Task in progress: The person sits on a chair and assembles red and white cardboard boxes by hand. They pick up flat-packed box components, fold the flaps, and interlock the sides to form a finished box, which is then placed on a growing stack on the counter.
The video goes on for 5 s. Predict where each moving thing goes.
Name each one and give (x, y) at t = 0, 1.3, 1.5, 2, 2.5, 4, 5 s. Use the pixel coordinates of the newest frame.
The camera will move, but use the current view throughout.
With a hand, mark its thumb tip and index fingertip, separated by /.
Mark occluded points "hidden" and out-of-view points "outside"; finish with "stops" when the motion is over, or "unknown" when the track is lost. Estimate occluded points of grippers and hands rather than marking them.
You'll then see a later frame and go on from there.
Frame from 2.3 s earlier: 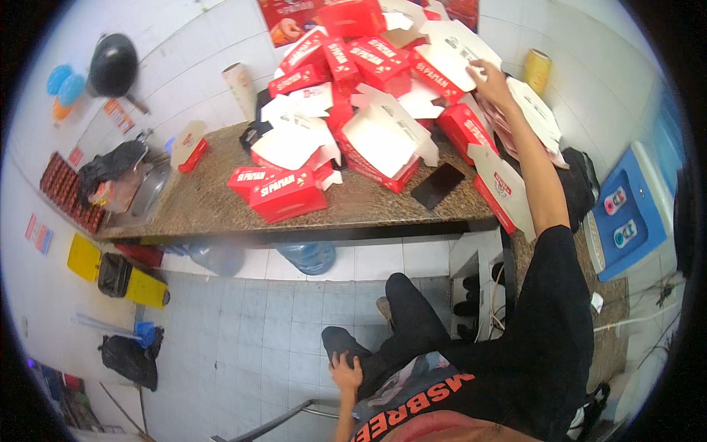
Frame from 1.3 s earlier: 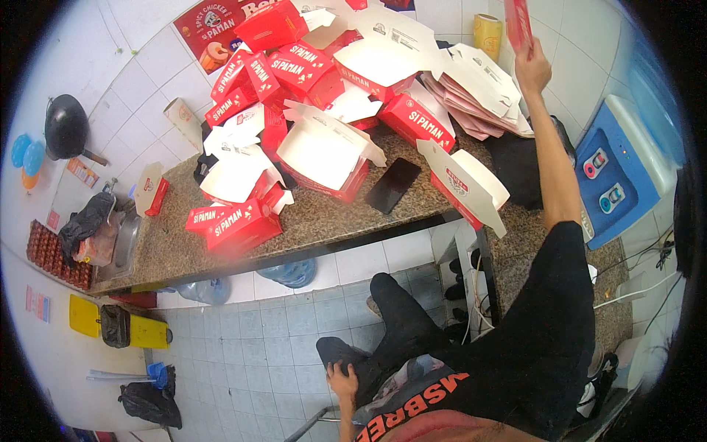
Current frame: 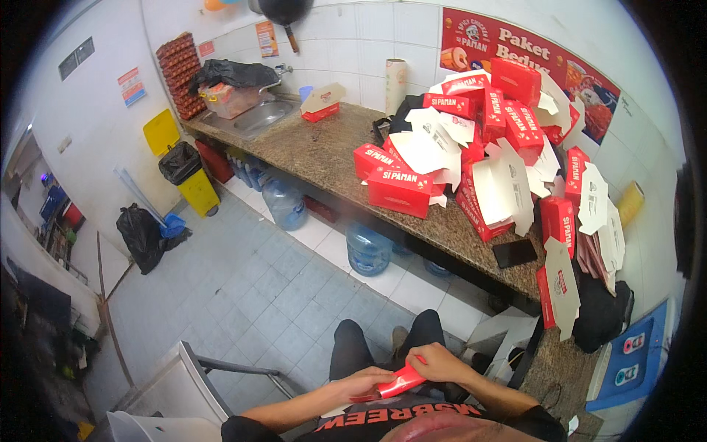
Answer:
red and white cardboard box: (398, 383) (400, 305) (398, 317) (385, 329) (394, 358) (384, 328) (430, 248)
left hand: (396, 374)/(406, 379) (364, 340)/(350, 313) (367, 335)/(347, 311) (339, 338)/(366, 355) (373, 375)/(378, 377) (384, 370)/(383, 359) (378, 332)/(361, 307)
right hand: (408, 360)/(410, 363) (382, 324)/(387, 313) (367, 333)/(374, 326) (421, 361)/(408, 357) (399, 372)/(395, 365) (385, 370)/(395, 355) (421, 286)/(417, 269)

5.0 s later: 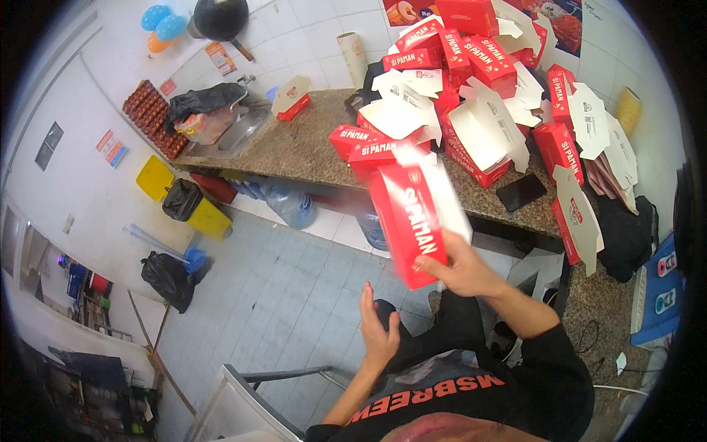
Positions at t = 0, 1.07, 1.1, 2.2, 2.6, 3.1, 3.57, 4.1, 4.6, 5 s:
red and white cardboard box: (418, 215) (495, 127) stops
red and white cardboard box: (622, 152) (622, 152) (635, 163) (445, 173) (397, 361) (412, 358) (415, 366) (361, 262) (410, 290) (394, 296)
left hand: (398, 309)/(375, 288) (400, 346)/(397, 338) (400, 346)/(397, 338) (394, 314)/(347, 291) (394, 381)/(395, 366) (410, 364)/(415, 365) (411, 356)/(414, 365) (377, 313)/(355, 296) (378, 318)/(353, 298) (351, 314)/(376, 311)
right hand: (419, 256)/(412, 240) (608, 127)/(610, 122) (609, 137)/(612, 132) (537, 222)/(516, 213) (431, 340)/(421, 341) (421, 351)/(413, 339) (417, 349)/(426, 352) (386, 314)/(373, 308) (385, 321)/(386, 309) (434, 353)/(398, 332)

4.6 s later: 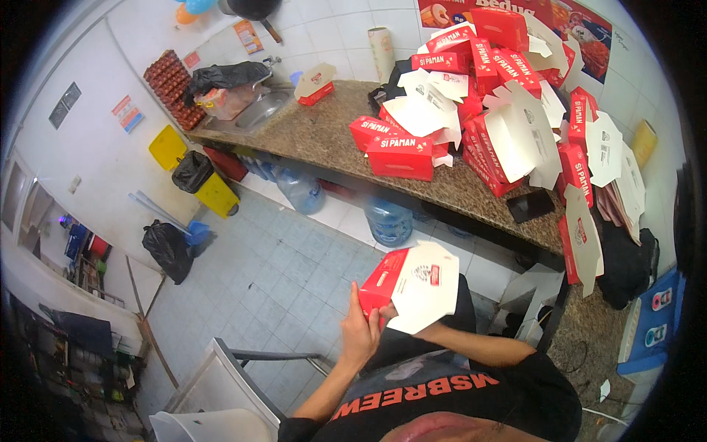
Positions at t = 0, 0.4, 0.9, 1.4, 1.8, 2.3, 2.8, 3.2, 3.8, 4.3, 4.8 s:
red and white cardboard box: (411, 285) (395, 289) (404, 326) (396, 331) (412, 328) (409, 305) (428, 304) (418, 295) (402, 119) (415, 110) (415, 110)
left hand: (376, 309)/(354, 286) (349, 302)/(374, 303) (382, 335)/(388, 316) (392, 356)/(399, 355) (422, 342)/(423, 353) (399, 319)/(409, 331) (413, 318)/(401, 290) (400, 294)/(383, 272) (389, 298)/(374, 280) (390, 340)/(385, 328) (388, 334)/(383, 324)
right hand: (382, 314)/(385, 302) (427, 350)/(394, 325) (421, 336)/(412, 329) (431, 323)/(422, 320) (423, 330)/(412, 317) (428, 305)/(433, 309) (420, 320)/(424, 319) (414, 275)/(415, 276) (397, 166)/(394, 149) (511, 124)/(513, 110) (613, 190)/(619, 188)

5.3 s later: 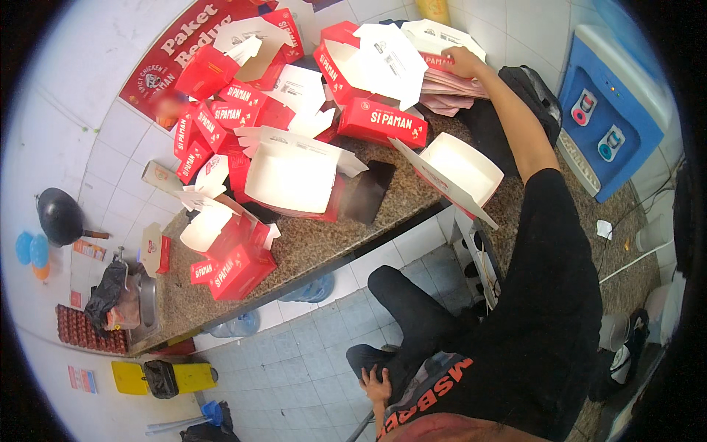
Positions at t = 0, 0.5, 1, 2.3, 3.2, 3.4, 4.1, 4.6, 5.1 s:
red and white cardboard box: (442, 46) outside (318, 412) (387, 388) (288, 371) (308, 370) (326, 388) (350, 406) (354, 407)
left hand: (386, 369)/(376, 365) (374, 365)/(359, 361) (350, 419)/(346, 414) (402, 383)/(411, 382) (329, 392)/(304, 392) (336, 391)/(307, 390) (328, 400)/(337, 382) (368, 421)/(360, 400) (378, 407)/(388, 401)
right hand: (444, 54)/(444, 48) outside (367, 393)/(358, 395) (401, 372)/(409, 366) (318, 387)/(315, 385) (323, 375)/(313, 362) (387, 399)/(352, 397) (388, 397)/(382, 395) (381, 382)/(371, 377)

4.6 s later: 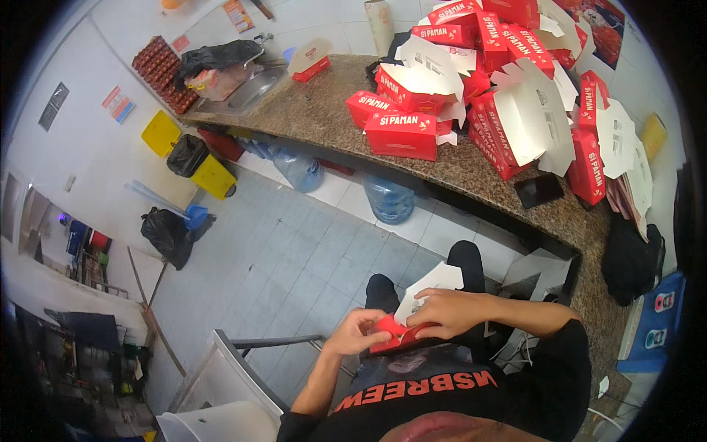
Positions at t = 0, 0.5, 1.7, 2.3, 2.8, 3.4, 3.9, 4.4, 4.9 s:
red and white cardboard box: (409, 315) (399, 319) (403, 345) (388, 293) (411, 304) (420, 308) (402, 270) (402, 275) (403, 278)
left hand: (385, 341)/(395, 318) (392, 338)/(399, 340) (406, 342)/(407, 353) (386, 309)/(385, 306) (393, 319)/(390, 316) (406, 315)/(390, 299) (386, 283)/(359, 266) (382, 280)/(364, 261) (382, 281)/(368, 257)
right hand: (424, 336)/(419, 330) (424, 320)/(423, 309) (400, 329)/(400, 327) (403, 298)/(399, 284) (409, 315)/(408, 311) (405, 312)/(408, 309) (391, 264)/(394, 258) (396, 261)/(402, 259) (395, 263)/(404, 257)

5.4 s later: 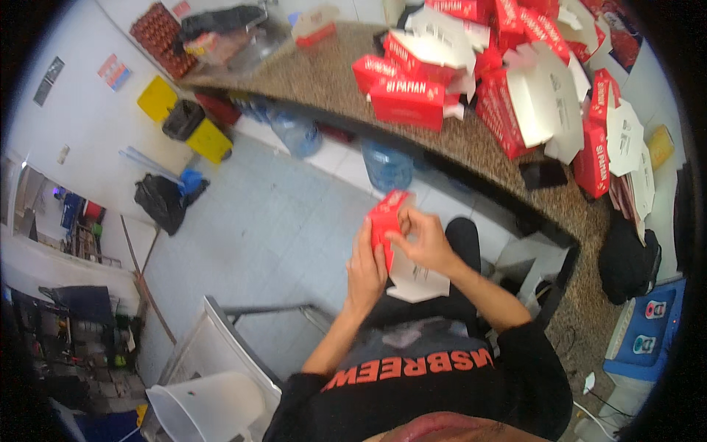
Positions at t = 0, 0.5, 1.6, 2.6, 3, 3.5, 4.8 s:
red and white cardboard box: (402, 243) (399, 243) (380, 250) (428, 34) (428, 34) hidden hidden
red and white cardboard box: hidden hidden hidden hidden (482, 295) (466, 305) (463, 262)
left hand: (380, 244)/(367, 219) (378, 244)/(362, 216) (333, 249)/(333, 233) (391, 293)/(378, 276) (378, 286)/(361, 264) (388, 277)/(367, 250) (388, 274)/(367, 248)
right hand: (389, 234)/(399, 228) (394, 235)/(400, 235) (414, 232)/(404, 220) (462, 176)/(467, 164) (439, 247)/(459, 223) (451, 283)/(454, 291) (461, 273)/(453, 272)

